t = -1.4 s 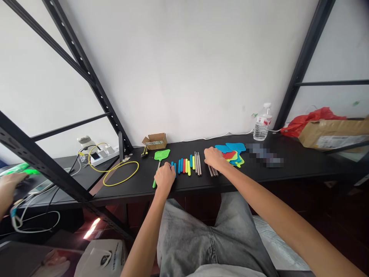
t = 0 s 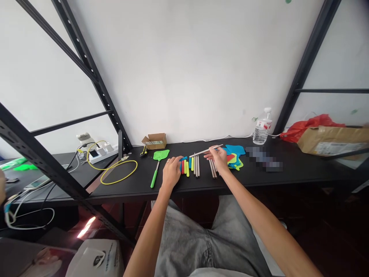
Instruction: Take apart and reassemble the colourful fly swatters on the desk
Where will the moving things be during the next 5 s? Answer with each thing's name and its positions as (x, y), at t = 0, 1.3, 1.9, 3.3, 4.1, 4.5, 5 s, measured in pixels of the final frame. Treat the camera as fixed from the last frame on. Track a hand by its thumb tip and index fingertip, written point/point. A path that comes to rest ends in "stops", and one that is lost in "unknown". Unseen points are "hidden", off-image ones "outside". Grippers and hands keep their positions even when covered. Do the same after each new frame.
blue fly swatter head: (235, 149) (235, 149) (235, 149) (232, 147) (237, 136) (233, 129) (221, 140)
telescopic metal rod: (206, 151) (201, 154) (200, 155) (197, 151) stops
right hand: (210, 147)/(210, 149) (201, 153)/(199, 156) (199, 156)/(199, 160) (229, 150)/(235, 149) (235, 141)/(237, 140) (230, 133)/(234, 136) (221, 142)/(221, 145)

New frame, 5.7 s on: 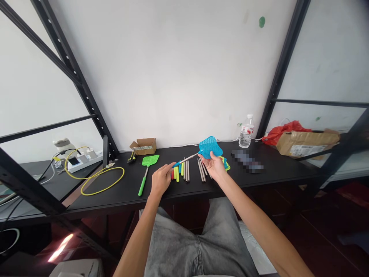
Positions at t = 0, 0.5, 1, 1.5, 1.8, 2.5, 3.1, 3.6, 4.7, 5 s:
blue fly swatter head: (210, 148) (210, 146) (209, 146) (209, 148) (203, 151) (162, 148) (159, 155) (155, 159) stops
blue handle grip: (175, 165) (176, 166) (176, 166) (177, 167) (173, 173) (149, 175) hidden hidden (149, 188) (149, 188)
telescopic metal rod: (190, 157) (189, 158) (189, 158) (189, 159) (185, 163) (156, 162) (155, 167) (151, 170) stops
left hand: (170, 170)/(175, 163) (171, 170)/(176, 164) (171, 171)/(177, 165) (173, 170)/(178, 165) (179, 172)/(179, 168) (155, 170)/(155, 165) (152, 177)/(153, 177) (149, 177)/(149, 180) (165, 174)/(162, 178) (165, 174)/(162, 178)
right hand: (209, 150)/(210, 152) (209, 149)/(211, 153) (207, 151)/(210, 156) (205, 151)/(207, 157) (201, 154)/(204, 159) (216, 157)/(212, 159) (215, 159)/(210, 161) (215, 160)/(210, 161) (211, 168)/(208, 167) (214, 172)/(212, 171)

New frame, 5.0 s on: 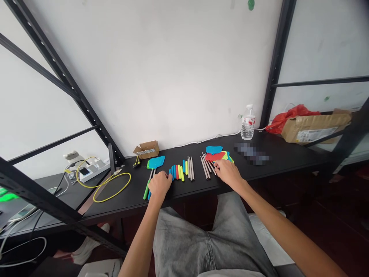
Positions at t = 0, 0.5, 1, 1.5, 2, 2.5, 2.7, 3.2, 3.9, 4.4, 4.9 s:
blue handle grip: (170, 173) (168, 171) (173, 163) (191, 166) stops
telescopic metal rod: (212, 166) (212, 164) (203, 162) (218, 153) (217, 157) (214, 159) (215, 159) (214, 159) (212, 160) stops
left hand: (169, 175)/(167, 179) (167, 174)/(165, 178) (174, 167)/(173, 162) (190, 168)/(192, 165) stops
right hand: (218, 168)/(215, 168) (219, 171)/(219, 174) (210, 165)/(209, 164) (207, 158)/(207, 156) (208, 160)/(210, 160) (211, 157)/(209, 161) (211, 157)/(211, 161) (210, 157)/(210, 161) (210, 158)/(208, 160) (213, 155)/(212, 160) (210, 158)/(211, 163)

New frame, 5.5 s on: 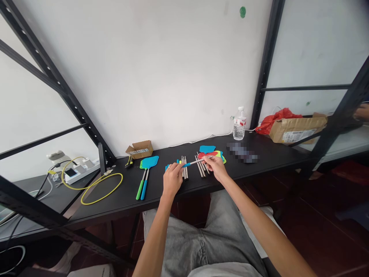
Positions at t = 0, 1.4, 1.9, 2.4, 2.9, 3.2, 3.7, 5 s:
blue fly swatter head: (208, 148) (208, 148) (208, 148) (208, 148) (206, 148) (205, 145) (212, 124) (210, 138)
telescopic metal rod: (204, 158) (202, 160) (197, 159) (191, 155) stops
right hand: (204, 157)/(204, 161) (202, 159)/(205, 164) (203, 158)/(201, 160) (199, 159)/(198, 160) (204, 152)/(210, 150) (207, 151)/(210, 149) (211, 135)/(210, 136) (202, 147)/(203, 146)

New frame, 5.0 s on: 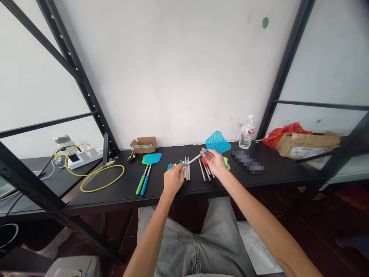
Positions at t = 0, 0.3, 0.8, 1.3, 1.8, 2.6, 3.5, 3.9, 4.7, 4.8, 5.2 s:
blue fly swatter head: (218, 142) (217, 143) (213, 142) (211, 141) (199, 133) (158, 156) (151, 159) (160, 158) (155, 158) stops
blue handle grip: (185, 165) (185, 166) (184, 167) (183, 167) (178, 164) hidden hidden hidden hidden hidden (147, 185)
telescopic metal rod: (197, 157) (196, 157) (195, 158) (193, 159) (187, 152) (153, 168) (149, 169) (154, 168) (151, 167) stops
left hand: (184, 167)/(185, 165) (185, 168)/(186, 167) (184, 167)/(187, 166) (184, 167)/(186, 167) (181, 167)/(180, 159) (149, 176)/(150, 175) (152, 179)/(150, 171) (155, 179)/(154, 171) (157, 177)/(151, 170) (158, 177)/(151, 170) (169, 172)/(166, 173)
right hand: (208, 150)/(209, 149) (207, 149)/(209, 150) (204, 151)/(205, 153) (202, 151)/(200, 153) (216, 161)/(214, 160) (218, 163)/(215, 163) (218, 163)/(215, 164) (218, 163)/(215, 164) (218, 163)/(215, 164) (218, 163)/(214, 164) (215, 170)/(214, 171)

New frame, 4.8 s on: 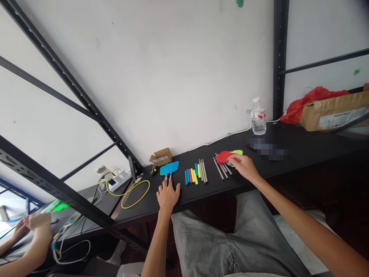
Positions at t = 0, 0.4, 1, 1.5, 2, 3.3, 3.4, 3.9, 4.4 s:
blue handle grip: (186, 178) (186, 178) (185, 175) (182, 170) (206, 172) (200, 166) stops
telescopic metal rod: (228, 168) (228, 168) (228, 167) (217, 162) (232, 156) (228, 160) stops
left hand: (178, 184)/(171, 179) (187, 178)/(185, 180) (185, 178)/(184, 182) (183, 175)/(180, 171) (204, 175)/(207, 170) (196, 170)/(199, 166) stops
right hand: (231, 159)/(228, 161) (230, 167)/(230, 168) (233, 171)/(235, 176) (227, 165)/(229, 169) (226, 159)/(225, 159) (227, 159)/(226, 159) (227, 160)/(227, 160) (226, 160)/(224, 160) (226, 159)/(223, 161)

